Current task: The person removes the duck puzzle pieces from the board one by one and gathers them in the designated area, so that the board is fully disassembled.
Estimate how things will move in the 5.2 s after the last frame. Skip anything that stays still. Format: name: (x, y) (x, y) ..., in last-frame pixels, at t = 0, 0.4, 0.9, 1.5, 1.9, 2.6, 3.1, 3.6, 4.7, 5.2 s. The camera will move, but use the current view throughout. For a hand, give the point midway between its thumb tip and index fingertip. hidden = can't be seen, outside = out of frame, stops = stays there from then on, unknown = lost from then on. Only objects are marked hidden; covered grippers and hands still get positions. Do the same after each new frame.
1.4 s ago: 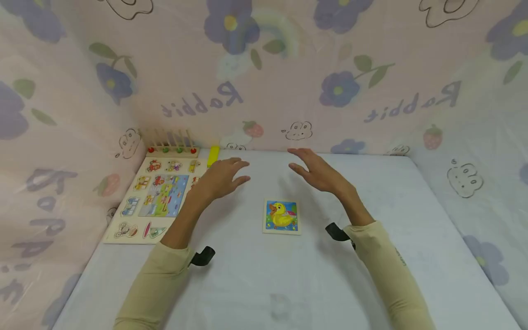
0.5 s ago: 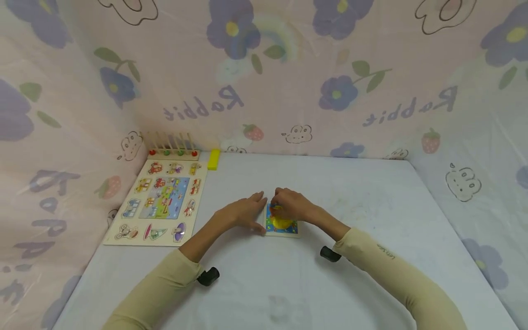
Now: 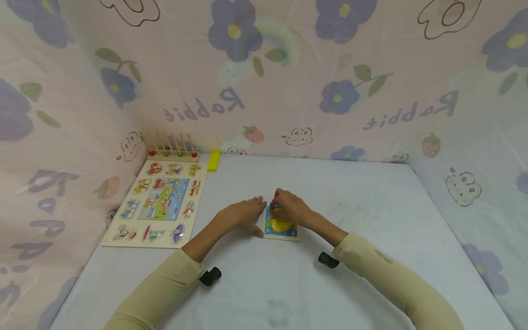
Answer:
blue puzzle piece with duck beak: (271, 211) (272, 210) (271, 211) (270, 211) (271, 211) (272, 209) (270, 206) (293, 187) (305, 196) (304, 195)
right hand: (272, 215) (273, 215) (273, 213) (273, 211) (274, 212) (272, 211) (272, 209) (296, 188) (310, 196) (307, 195)

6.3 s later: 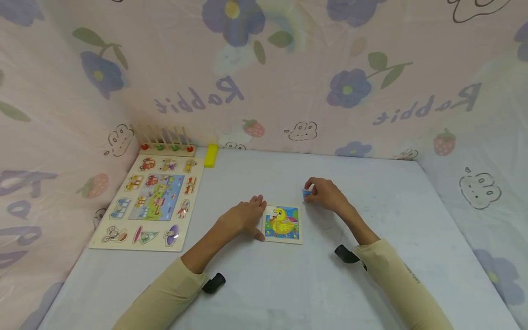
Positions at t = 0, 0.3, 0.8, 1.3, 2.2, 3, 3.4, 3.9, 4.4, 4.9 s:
puzzle piece with duck head: (282, 214) (282, 214) (282, 214) (281, 213) (280, 213) (280, 212) (282, 205) (296, 188) (316, 190) (322, 196)
right hand: (308, 196) (299, 199) (285, 216) (284, 217) (285, 216) (283, 215) (285, 208) (300, 189) (321, 187) (329, 193)

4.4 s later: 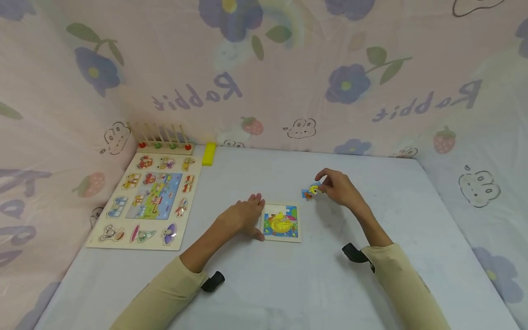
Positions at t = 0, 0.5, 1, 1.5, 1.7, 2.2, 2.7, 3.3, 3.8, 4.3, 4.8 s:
right hand: (321, 186) (329, 191) (327, 194) (328, 193) (326, 191) (300, 205) (294, 214) (293, 214) (292, 215) (295, 213) (294, 210)

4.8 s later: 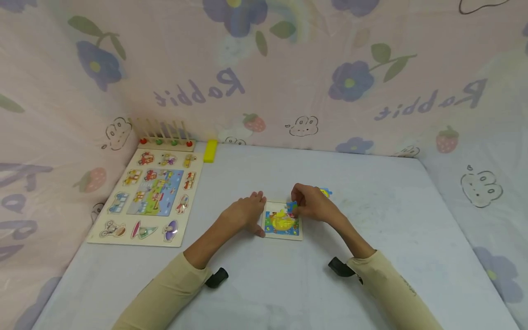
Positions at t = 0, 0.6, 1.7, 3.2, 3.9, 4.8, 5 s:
blue and green corner puzzle piece: (292, 207) (320, 187) (340, 193) hidden (341, 192) stops
right hand: (296, 208) (325, 186) (346, 192) (317, 194) (276, 223) (275, 219) (275, 217)

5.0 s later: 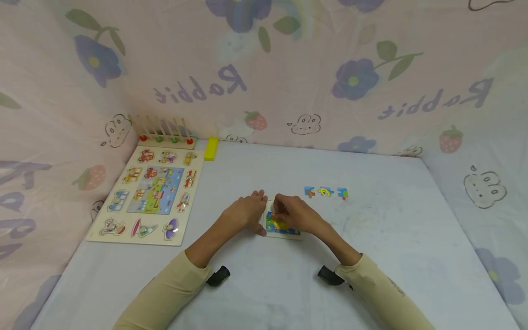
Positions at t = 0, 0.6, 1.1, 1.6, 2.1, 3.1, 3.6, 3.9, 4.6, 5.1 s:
blue and yellow edge puzzle piece: (273, 217) (272, 215) (287, 201) (313, 204) (311, 206) (311, 205) hidden hidden hidden hidden
right hand: (276, 216) (276, 214) (293, 200) (319, 202) (317, 204) (315, 201) (303, 205) (291, 217) (287, 220) (287, 219)

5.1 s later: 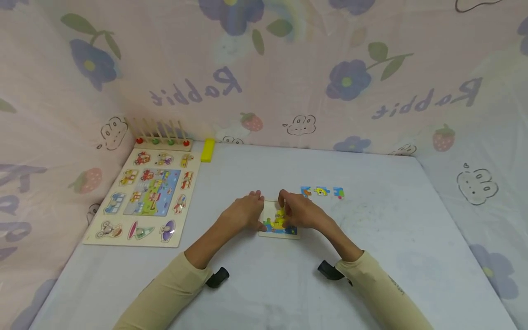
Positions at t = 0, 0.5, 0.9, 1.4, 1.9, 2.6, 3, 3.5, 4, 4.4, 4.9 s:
yellow center puzzle piece: (280, 218) (284, 212) (302, 205) (322, 205) (325, 205) stops
right hand: (284, 218) (287, 207) (305, 198) (324, 199) (328, 200) (326, 201) (320, 200) (296, 217) (297, 218) (296, 215) (292, 214)

